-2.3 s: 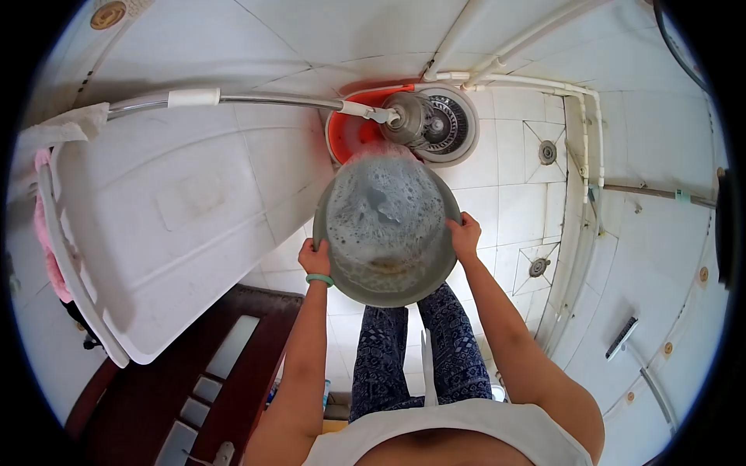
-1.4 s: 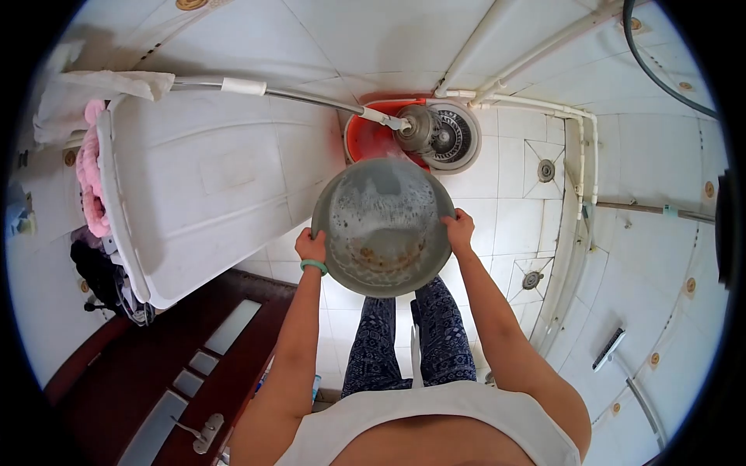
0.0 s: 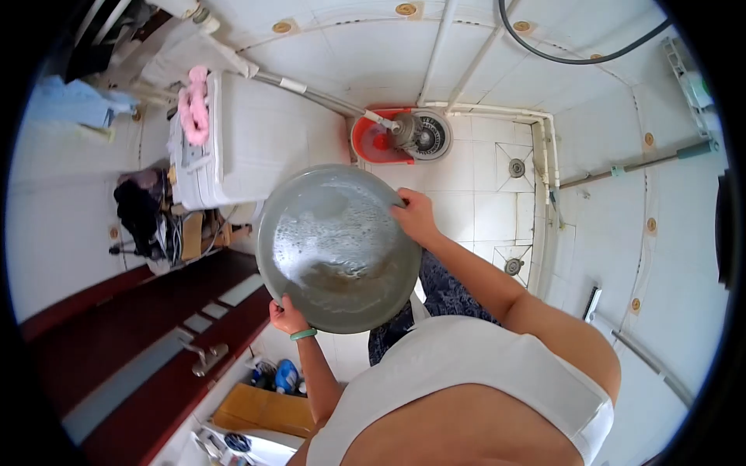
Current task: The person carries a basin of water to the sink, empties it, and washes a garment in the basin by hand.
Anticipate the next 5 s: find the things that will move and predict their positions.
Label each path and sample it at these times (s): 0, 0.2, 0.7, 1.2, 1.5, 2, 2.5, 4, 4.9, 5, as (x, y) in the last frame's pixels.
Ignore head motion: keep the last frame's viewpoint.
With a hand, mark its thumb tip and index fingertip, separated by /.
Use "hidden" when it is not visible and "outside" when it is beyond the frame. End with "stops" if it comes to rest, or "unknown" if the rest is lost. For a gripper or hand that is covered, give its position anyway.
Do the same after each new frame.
gray plastic basin: (339, 249) (335, 282) (350, 355) (387, 382) (424, 391) (442, 389) (439, 391) (304, 455) (247, 440) (249, 441)
left hand: (283, 294)/(287, 298) (299, 339)/(307, 346) (364, 408)/(376, 413) (422, 416)/(429, 413) (459, 411)/(462, 408) (476, 400)/(481, 397) (470, 400)/(475, 397) outside (280, 460)/(281, 461) (281, 459)/(282, 459)
right hand: (395, 209)/(400, 205) (370, 229)/(372, 222) (331, 307)/(327, 305) (347, 355)/(344, 356) (385, 381)/(383, 382) (407, 390)/(406, 391) (404, 394)/(404, 395) (257, 448)/(255, 449) (213, 430)/(212, 431) (215, 433)/(214, 433)

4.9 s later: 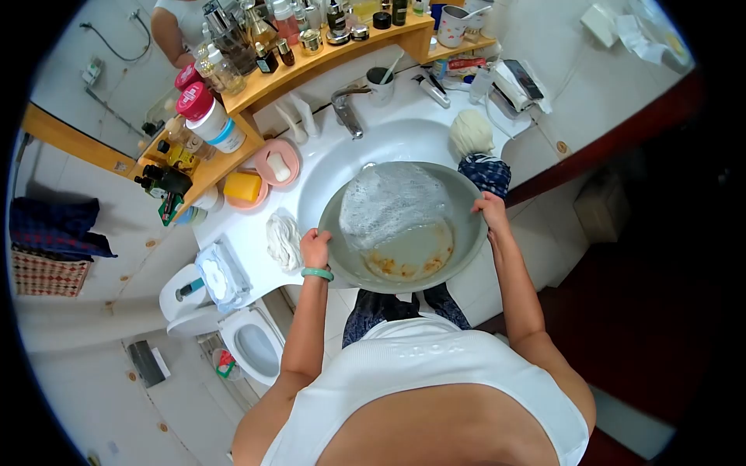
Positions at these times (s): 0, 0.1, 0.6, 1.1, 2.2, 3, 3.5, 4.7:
gray plastic basin: (403, 227) (399, 224) (399, 206) (405, 177) (382, 191) stops
white garment: (283, 240) (283, 240) (283, 240) (283, 240) (285, 233) (384, 189) (387, 190) (402, 200)
left hand: (327, 232)/(324, 237) (327, 234)/(326, 239) (343, 245)/(343, 241) (371, 239)/(374, 237) (303, 233)/(281, 217) (367, 195)/(372, 189) (376, 179)/(373, 167) (367, 184)/(381, 179)
right hand: (474, 206)/(475, 204) (468, 195)/(468, 194) (434, 136)/(443, 140) (396, 96)/(410, 97) (431, 168)/(435, 144) (399, 170)/(394, 160) (407, 180)/(400, 174) (370, 175)/(378, 181)

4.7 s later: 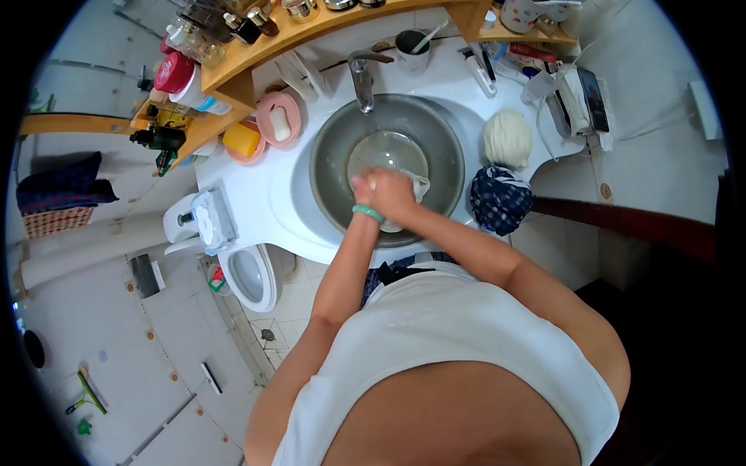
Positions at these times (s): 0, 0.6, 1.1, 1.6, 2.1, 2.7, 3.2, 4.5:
white garment: (402, 190) (394, 168) (395, 167) (387, 182) (404, 202) (378, 183) (380, 172) (389, 184)
left hand: (368, 163)/(385, 163) (366, 177)/(356, 155) (375, 173)/(373, 173) (351, 159)/(371, 155) (388, 168)/(402, 172) (367, 175)/(377, 158) (345, 156)/(358, 153) (367, 138)/(369, 141)
right hand: (365, 165)/(375, 170) (407, 147)/(421, 137) (400, 170)/(405, 161) (390, 165)/(387, 165) (388, 155)/(395, 159) (400, 168)/(404, 139) (382, 170)/(381, 155) (383, 176)/(389, 165)

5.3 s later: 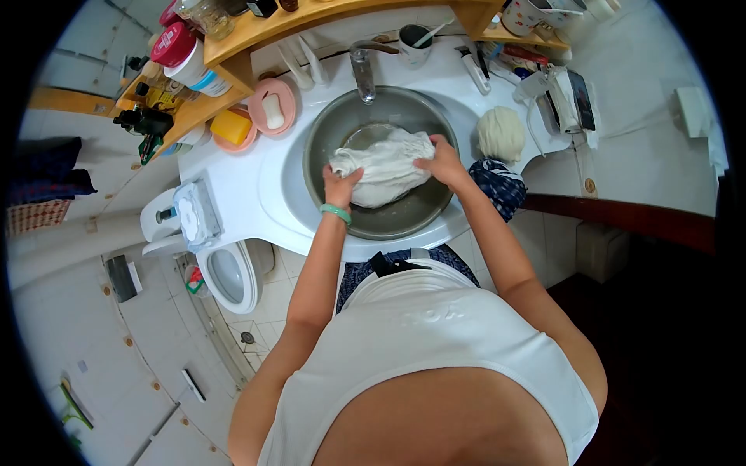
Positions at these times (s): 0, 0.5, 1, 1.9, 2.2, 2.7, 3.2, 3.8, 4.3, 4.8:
white garment: (384, 167) (387, 169) (385, 186) (389, 179) (390, 150) (383, 168) (378, 145) (385, 72) (395, 171) (391, 175)
left hand: (362, 170)/(337, 158) (345, 187)/(341, 178) (366, 154)/(384, 155) (381, 149)/(383, 159) (372, 161)/(367, 154) (351, 166)/(334, 150) (325, 144)/(322, 133) (237, 6)/outside (370, 189)/(376, 173) (375, 176)/(359, 166)
right hand: (418, 163)/(431, 135) (426, 156)/(427, 140) (370, 153)/(382, 155) (381, 137)/(392, 146) (412, 160)/(420, 147) (409, 173)/(411, 159) (434, 134)/(437, 119) outside (405, 190)/(402, 173) (404, 149)/(402, 131)

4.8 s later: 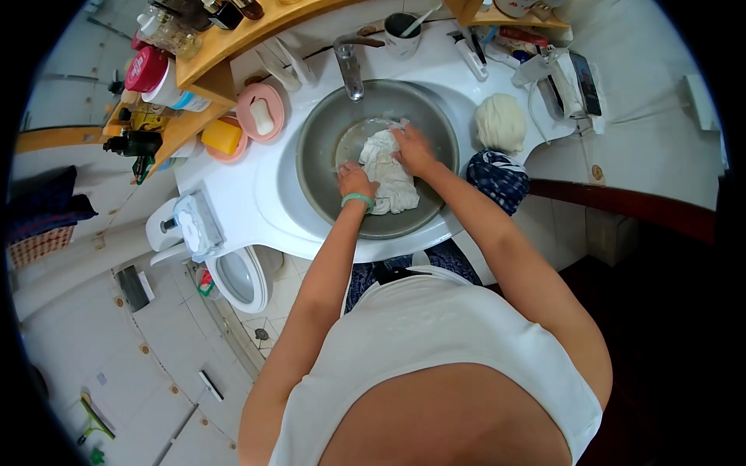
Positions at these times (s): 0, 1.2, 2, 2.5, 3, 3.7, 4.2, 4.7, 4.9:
white garment: (388, 172) (392, 192) (377, 185) (375, 181) (391, 192) (405, 177) (405, 176) (389, 181) (390, 178)
left hand: (372, 174)/(355, 164) (375, 156)/(386, 161) (368, 167)/(375, 159) (346, 148)/(370, 149) (371, 158)/(388, 160) (369, 157)/(384, 157) (364, 158)/(380, 162) (372, 164)/(387, 165) (381, 201)/(383, 183)
right hand: (399, 145)/(395, 126) (371, 153)/(379, 158) (394, 153)/(380, 156) (381, 165)/(388, 154) (379, 147)/(385, 155) (361, 172)/(366, 174) (374, 165)/(377, 172) (397, 125)/(395, 139) (400, 132)/(396, 133)

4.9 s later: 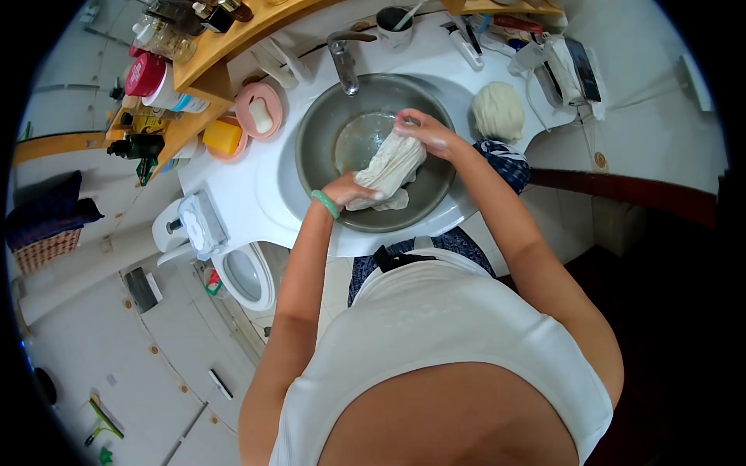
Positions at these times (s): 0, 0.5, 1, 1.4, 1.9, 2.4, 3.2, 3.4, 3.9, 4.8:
white garment: (388, 170) (383, 171) (374, 171) (370, 166) (388, 187) (382, 190) (368, 169) (364, 168) (382, 154) (377, 169)
left hand: (379, 193)/(382, 175) (363, 200)/(364, 180) (338, 152)/(357, 146) (358, 152)/(377, 146) (367, 153)/(381, 153) (363, 150)/(377, 156) (335, 144)/(351, 150) (329, 142)/(341, 150) (371, 171)/(367, 138) (363, 141)/(378, 144)
right hand: (396, 123)/(392, 125) (398, 159)/(387, 138) (386, 171)/(378, 145) (354, 164)/(370, 163) (360, 149)/(367, 150) (358, 154)/(367, 151) (384, 128)/(385, 137) (393, 155)/(394, 148) (389, 116)/(375, 121) (354, 162)/(365, 165)

